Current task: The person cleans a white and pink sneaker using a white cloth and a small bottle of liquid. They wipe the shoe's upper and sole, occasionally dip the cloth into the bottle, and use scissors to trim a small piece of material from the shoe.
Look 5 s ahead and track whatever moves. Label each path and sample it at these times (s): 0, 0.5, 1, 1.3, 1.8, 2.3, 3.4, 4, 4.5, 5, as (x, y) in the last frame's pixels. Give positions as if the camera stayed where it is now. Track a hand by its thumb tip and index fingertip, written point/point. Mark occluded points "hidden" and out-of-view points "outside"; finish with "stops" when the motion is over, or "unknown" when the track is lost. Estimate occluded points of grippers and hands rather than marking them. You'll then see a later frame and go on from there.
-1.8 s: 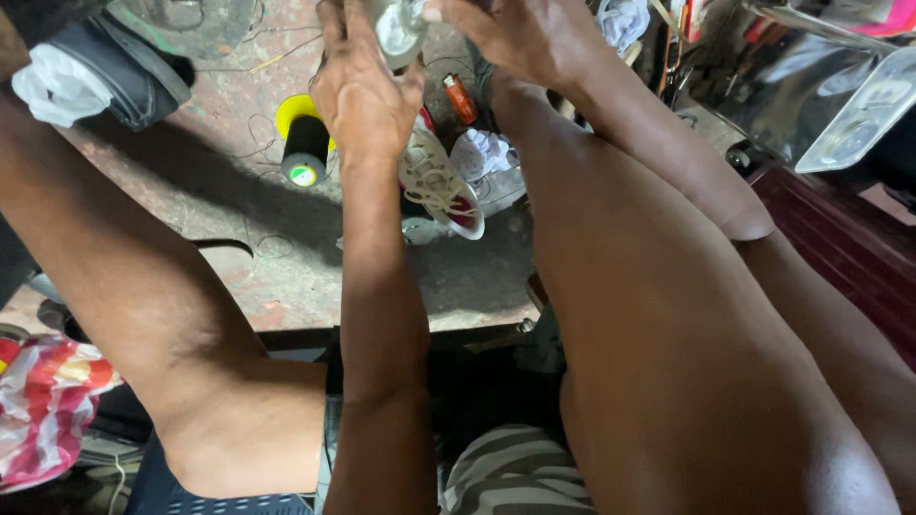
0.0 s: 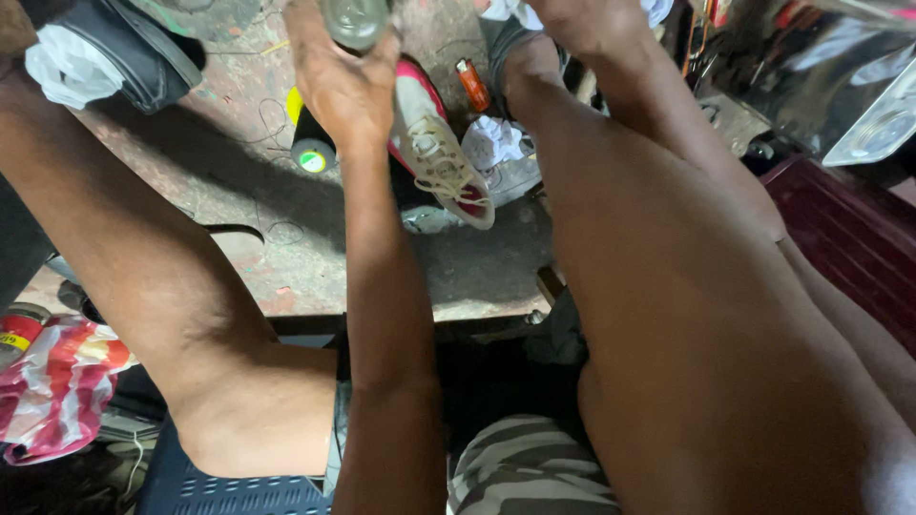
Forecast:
white and pink sneaker: (434, 146) (434, 146) (400, 143) (405, 164) (386, 491) outside outside outside outside outside
small white cloth: hidden hidden hidden (676, 133) (881, 279) outside outside outside outside outside
small clear glass bottle: (355, 21) (327, 24) (253, 36) (253, 36) (253, 36) (253, 36) hidden hidden hidden hidden
left hand: (389, 32)/outside (367, 6)/outside (446, 133)/(354, 105) (425, 121)/(328, 100) (375, 255)/(243, 166) outside outside outside outside outside

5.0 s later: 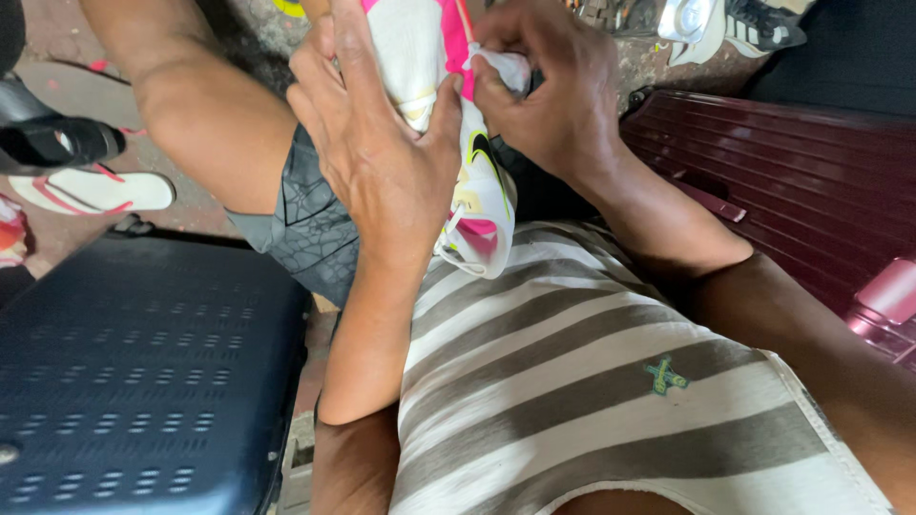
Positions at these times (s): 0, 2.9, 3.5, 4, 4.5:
small white cloth: (504, 69) (505, 40) (504, 61) (503, 78) (501, 83)
left hand: (450, 94)/(345, 3) (459, 120)/(337, 13) (455, 118)/(345, 16) (456, 118)/(347, 24) (450, 121)/(349, 23)
right hand: (481, 65)/(495, 47) (478, 36)/(486, 35) (514, 70)/(499, 70) (489, 87)/(495, 66) (492, 97)/(492, 78)

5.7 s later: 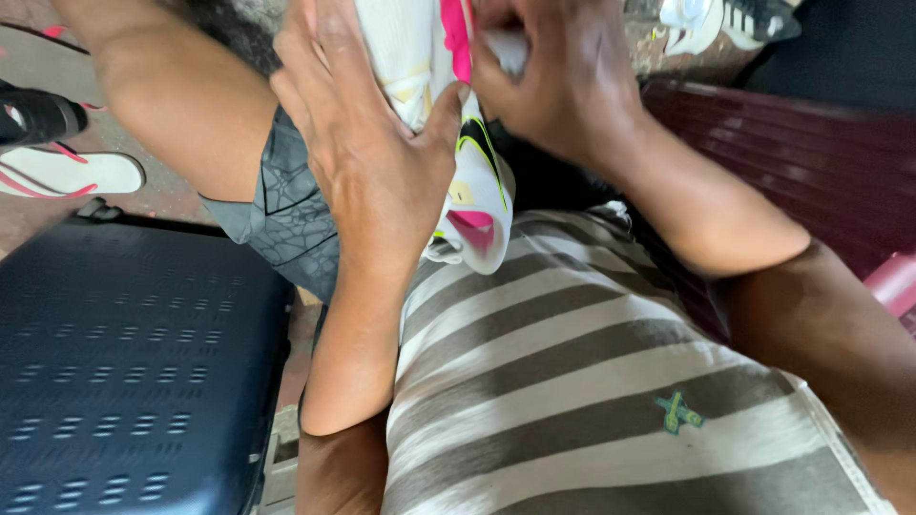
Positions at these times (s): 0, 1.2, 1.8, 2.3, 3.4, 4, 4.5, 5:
white and pink sneaker: (441, 109) (433, 95) (473, 87) (461, 50) (317, 42) (293, 63) (327, 61) (330, 78)
small white cloth: (504, 50) outside outside outside (538, 87) (499, 113) (480, 131) (499, 113)
left hand: (447, 104)/outside (463, 147)/outside (461, 130)/(473, 24) (508, 134)/(511, 75) (399, 51)/(171, 48) (250, 179)/(211, 100) (372, 60)/(238, 46) (333, 63)/(185, 41)
right hand: (477, 47)/(497, 20) outside outside outside (513, 103)/(544, 88) (475, 128)/(499, 115) (465, 134)/(479, 119) (495, 94)/(494, 78)

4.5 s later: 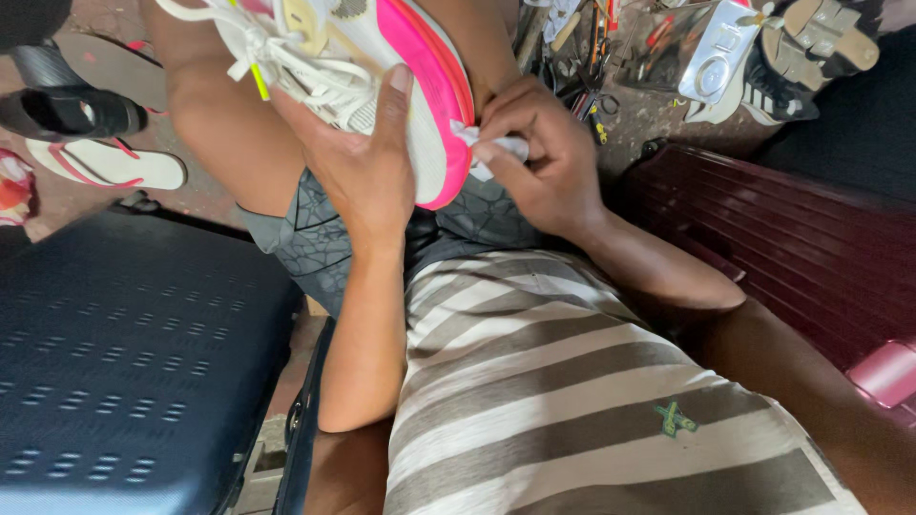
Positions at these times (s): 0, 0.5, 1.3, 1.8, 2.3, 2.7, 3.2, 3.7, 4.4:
white and pink sneaker: (365, 72) (370, 82) (333, 72) (359, 58) (373, 55) (388, 65) (388, 65) (399, 51) (399, 51)
small white cloth: (491, 149) (510, 134) (667, 91) (718, 68) (610, 21) outside outside (496, 19) (478, 9)
left hand: (404, 75)/(289, 50) (370, 74)/(246, 39) (321, 65)/(249, 30) (360, 57)/(284, 19) (383, 60)/(342, 34) (405, 69)/(360, 62) (416, 98)/(379, 95) (479, 16)/(481, 13) (472, 15)/(461, 9)
right hand: (477, 150)/(491, 138) (508, 117)/(509, 104) (732, 15)/(734, 19) outside/(794, 17) outside outside outside outside outside/(477, 2)

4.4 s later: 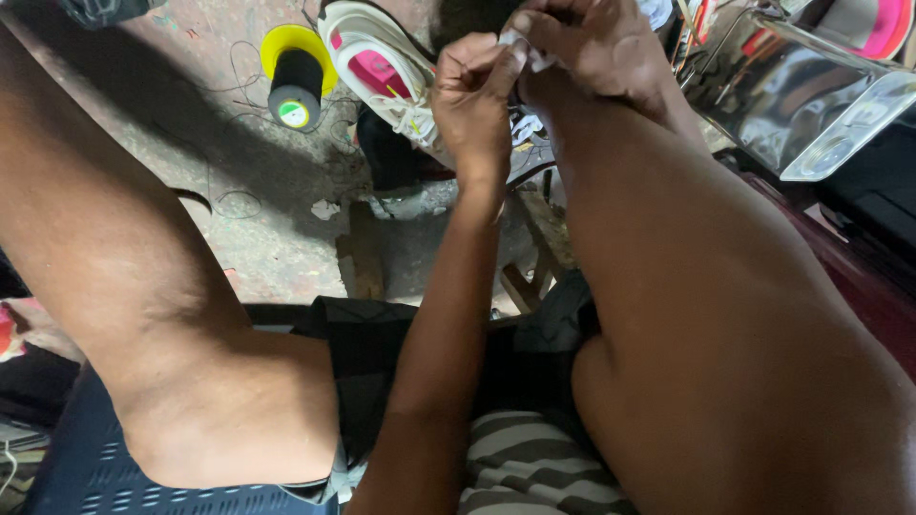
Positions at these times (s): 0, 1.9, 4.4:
small white cloth: (524, 49) (523, 22) hidden
left hand: (512, 54)/(494, 45) (373, 2)/outside (450, 68)/(405, 7)
right hand: (521, 30)/(521, 36) (536, 21)/(533, 21) unknown

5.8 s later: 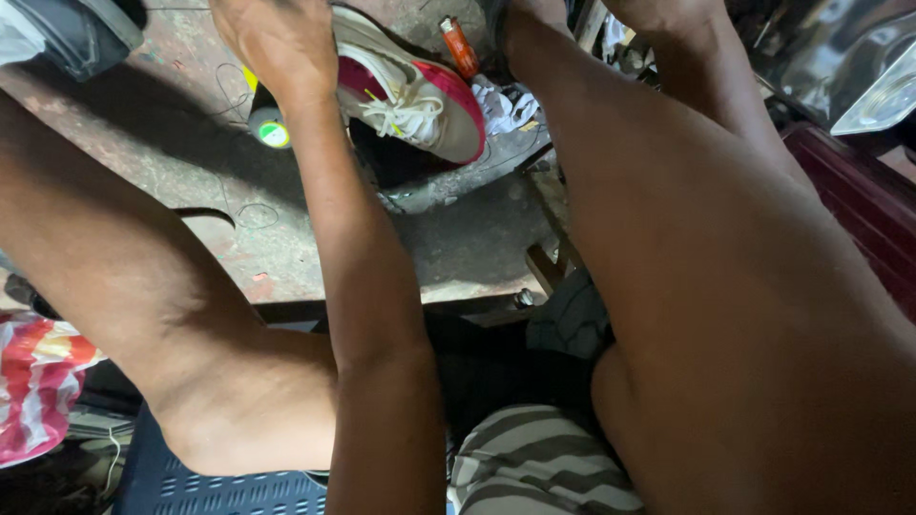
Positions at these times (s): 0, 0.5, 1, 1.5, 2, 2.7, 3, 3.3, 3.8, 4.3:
white and pink sneaker: (404, 93) (395, 95) outside hidden hidden hidden hidden hidden hidden hidden
left hand: outside (430, 79)/(368, 71) (417, 321)/(373, 267) unknown

